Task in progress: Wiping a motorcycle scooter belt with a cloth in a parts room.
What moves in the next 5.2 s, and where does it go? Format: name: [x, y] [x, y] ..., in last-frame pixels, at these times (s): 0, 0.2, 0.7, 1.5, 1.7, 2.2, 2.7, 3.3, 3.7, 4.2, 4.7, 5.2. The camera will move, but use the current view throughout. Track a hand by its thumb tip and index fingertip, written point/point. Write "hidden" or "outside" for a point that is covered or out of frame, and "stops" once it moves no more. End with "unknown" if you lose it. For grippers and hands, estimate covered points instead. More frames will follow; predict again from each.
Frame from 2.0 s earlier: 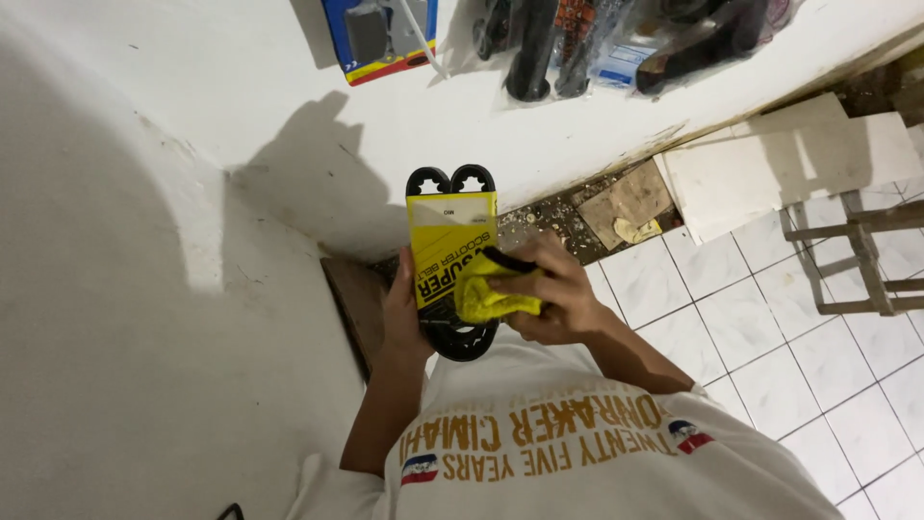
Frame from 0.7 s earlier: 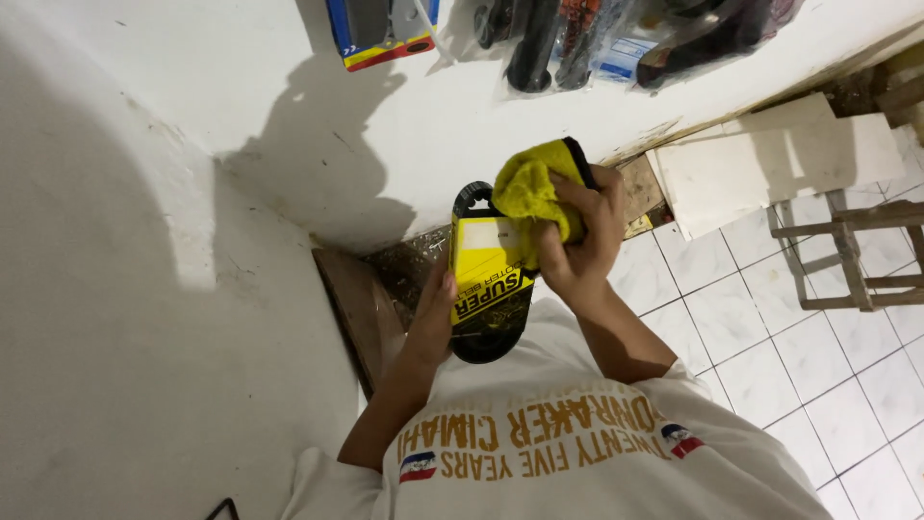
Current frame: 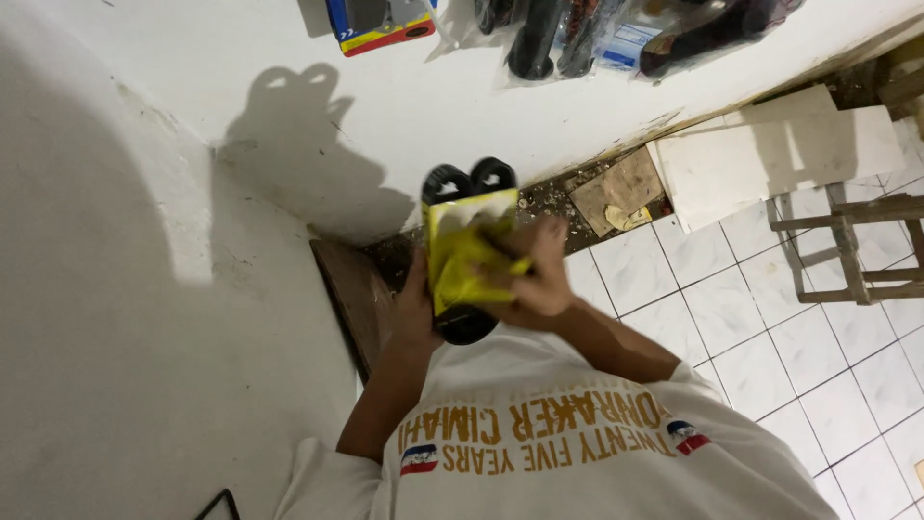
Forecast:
black scooter belt in yellow sleeve: [471, 251] [482, 264] [490, 265] [483, 259] [487, 253] [489, 264] [493, 269] [491, 266] [479, 256] [469, 247] [483, 258] [482, 262]
yellow cloth with black trim: [478, 266] [512, 201] [517, 197] [478, 242] [458, 279] [508, 225] [522, 191] [537, 181] [472, 236] [445, 299] [498, 218] [511, 184]
left hand: [414, 255]/[458, 244] [433, 261]/[471, 246] [442, 260]/[476, 245] [445, 263]/[470, 246] [447, 262]/[471, 249] [447, 258]/[482, 250] [451, 258]/[486, 251] [445, 256]/[480, 238] [436, 255]/[472, 241] [426, 250]/[460, 241] [437, 255]/[474, 244] [432, 255]/[470, 244]
right hand: [471, 286]/[479, 277] [509, 231]/[519, 193] [512, 223]/[524, 181] [472, 267]/[480, 240] [439, 273]/[458, 269] [509, 255]/[521, 218] [522, 213]/[536, 174] [532, 211]/[550, 176] [460, 262]/[475, 221] [452, 329]/[443, 301] [507, 245]/[520, 208] [508, 215]/[524, 170]

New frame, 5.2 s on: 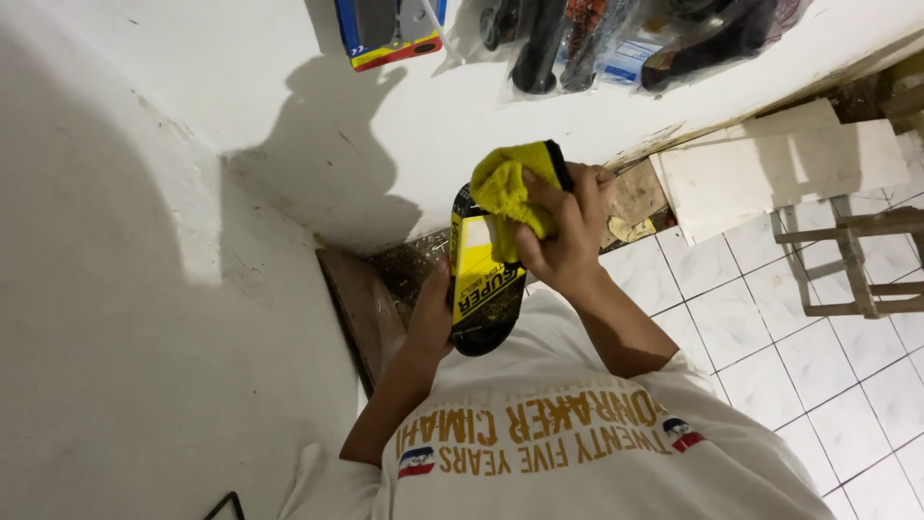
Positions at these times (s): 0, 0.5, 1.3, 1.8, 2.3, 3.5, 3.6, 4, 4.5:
black scooter belt in yellow sleeve: [488, 267] [476, 255] [501, 269] [465, 251] [490, 265] [482, 263] [491, 270] [474, 254] [468, 255]
yellow cloth with black trim: [518, 191] [483, 265] [536, 213] [456, 303] [499, 227] [499, 227] [515, 207] [466, 275] [453, 318]
left hand: [439, 260]/[477, 250] [424, 256]/[458, 245] [450, 259]/[487, 254] [429, 254]/[465, 242] [442, 256]/[478, 249] [432, 250]/[469, 241] [444, 257]/[480, 247] [429, 254]/[468, 246] [421, 246]/[465, 241]
right hand: [515, 221]/[531, 177] [478, 273]/[489, 259] [535, 245]/[554, 198] [474, 313]/[467, 288] [495, 248]/[508, 211] [485, 264]/[495, 232] [508, 239]/[520, 198] [456, 316]/[448, 287] [461, 335]/[450, 317]

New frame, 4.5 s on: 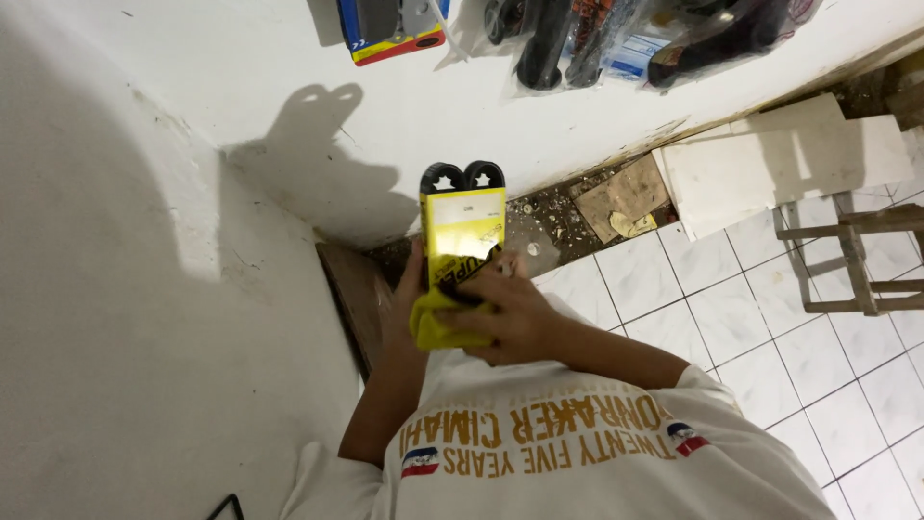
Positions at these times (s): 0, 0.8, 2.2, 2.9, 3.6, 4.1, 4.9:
black scooter belt in yellow sleeve: [465, 253] [474, 253] [472, 264] [468, 256] [462, 249] [457, 238] [438, 226]
yellow cloth with black trim: [449, 318] [463, 284] [451, 253] [503, 182] [472, 262] [455, 301] [466, 286]
left hand: [418, 244]/[462, 239] [431, 248]/[482, 243] [427, 263]/[453, 249] [423, 254]/[455, 226] [411, 245]/[454, 230] [401, 244]/[455, 228] [386, 237]/[436, 213]
right hand: [457, 334]/[446, 317] [460, 310]/[461, 296] [433, 284]/[446, 258] [508, 225]/[516, 180] [481, 267]/[483, 260] [456, 323]/[454, 301] [466, 304]/[469, 289]

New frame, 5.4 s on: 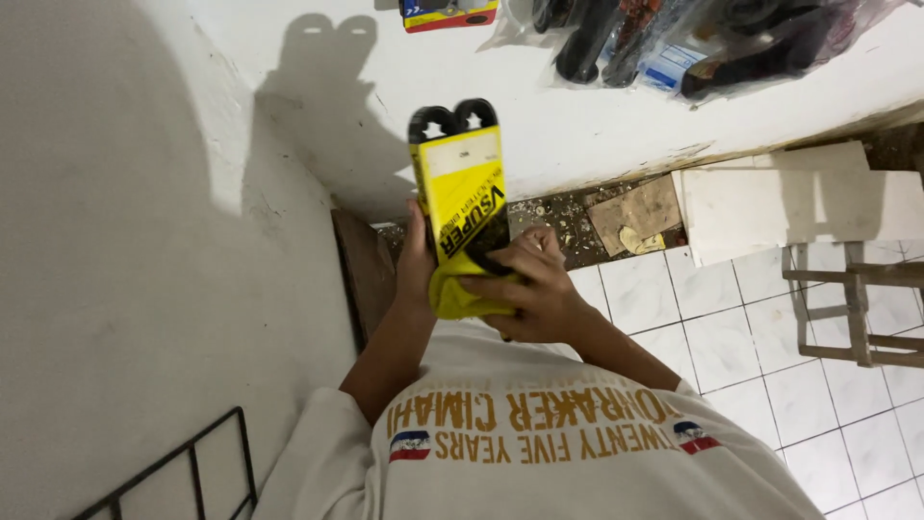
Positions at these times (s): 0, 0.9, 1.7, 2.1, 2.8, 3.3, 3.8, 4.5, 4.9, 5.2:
black scooter belt in yellow sleeve: [463, 201] [445, 191] [431, 185] [444, 190] [466, 194] [468, 205] [452, 200] [456, 200] [460, 207] [478, 221]
yellow cloth with black trim: [469, 287] [486, 289] [503, 272] [493, 289] [464, 285] [468, 307] [464, 304] [459, 301] [453, 289] [476, 245]
left hand: [408, 205]/[461, 193] [393, 198]/[446, 178] [381, 193]/[441, 170] [393, 195]/[445, 173] [407, 202]/[461, 186] [410, 209]/[469, 192] [397, 201]/[448, 179] [398, 211]/[450, 197] [402, 216]/[455, 201] [417, 231]/[468, 217]
right hand: [474, 309]/[467, 286] [486, 308]/[475, 290] [508, 282]/[501, 271] [495, 306]/[496, 289] [475, 299]/[474, 287] [488, 315]/[468, 306] outside/[711, 492] [476, 311]/[453, 288] [436, 299]/[449, 279] [474, 267]/[495, 244]

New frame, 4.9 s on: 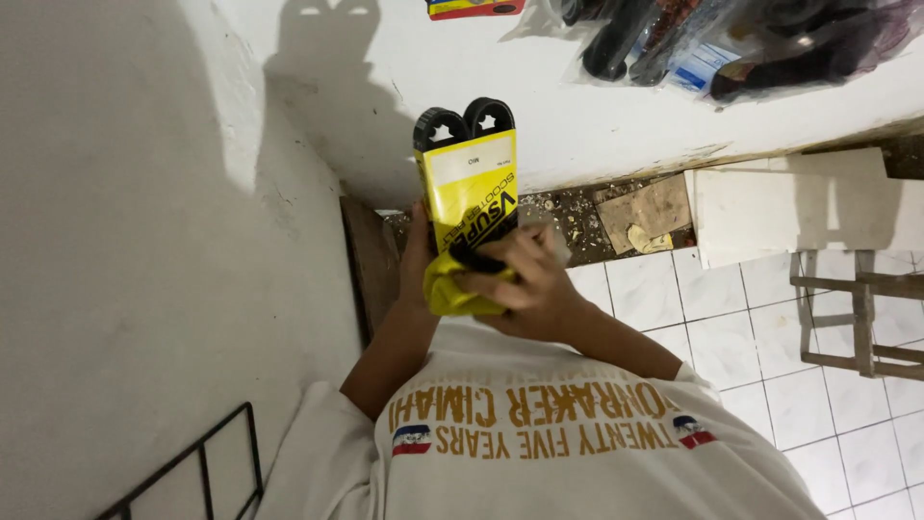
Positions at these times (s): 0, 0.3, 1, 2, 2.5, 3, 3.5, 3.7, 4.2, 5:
black scooter belt in yellow sleeve: [472, 199] [489, 215] [502, 234] [495, 228] [495, 222] [482, 222] [477, 217] [489, 232] [475, 233] [486, 243]
yellow cloth with black trim: [463, 283] [489, 240] [565, 145] [530, 179] [489, 227] [483, 241] [476, 264] [524, 188] [538, 164] [526, 171]
left hand: [413, 206]/[468, 193] [427, 221]/[479, 210] [460, 234]/[491, 210] [456, 225]/[491, 209] [460, 226]/[490, 215] [439, 223]/[478, 207] [430, 213]/[479, 200] [441, 218]/[484, 202] [424, 220]/[469, 201] [437, 232]/[472, 209]
right hand: [445, 292]/[460, 273] [485, 262]/[509, 240] [557, 171]/[590, 122] [522, 209]/[554, 160] [482, 225]/[513, 196] [482, 266]/[499, 222] [481, 282]/[489, 245] [501, 236]/[522, 186] [519, 202]/[545, 156] [512, 204]/[541, 159]

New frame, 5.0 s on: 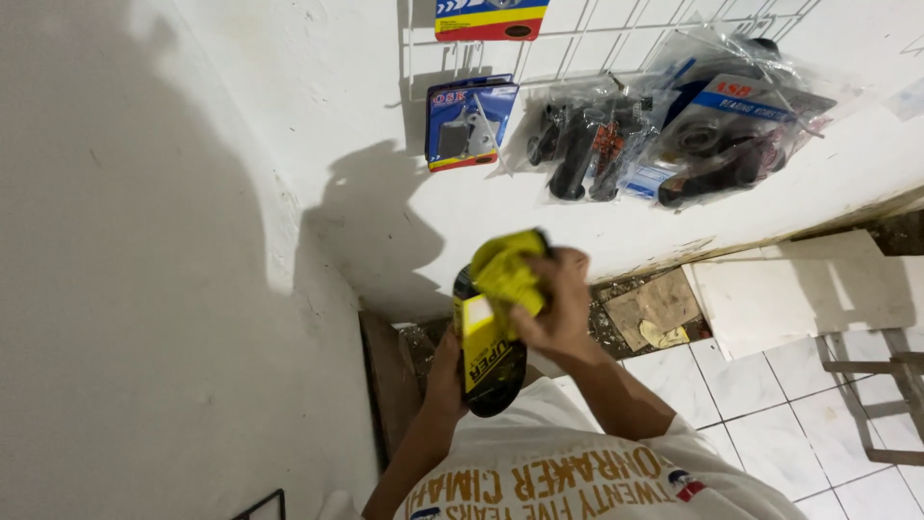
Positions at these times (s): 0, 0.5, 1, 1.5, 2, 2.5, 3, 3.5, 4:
black scooter belt in yellow sleeve: [491, 339] [487, 339] [488, 342] [488, 335] [498, 337] [497, 336] [489, 330] [482, 327] [473, 318]
yellow cloth with black trim: [511, 276] [538, 263] [530, 289] [493, 328] [481, 332] [493, 313] [497, 295] [507, 286] [504, 301]
left hand: [447, 334]/[476, 312] [443, 334]/[474, 308] [446, 334]/[480, 314] [446, 335]/[479, 320] [460, 338]/[482, 321] [456, 334]/[482, 314] [449, 335]/[475, 309] [438, 331]/[474, 311] [426, 328]/[460, 309]
right hand: [504, 303]/[520, 265] [531, 290]/[548, 254] [529, 306]/[555, 267] [493, 343]/[508, 305] [483, 338]/[490, 303] [493, 331]/[502, 305] [497, 321]/[511, 283] [492, 320]/[508, 268] [498, 330]/[507, 291]

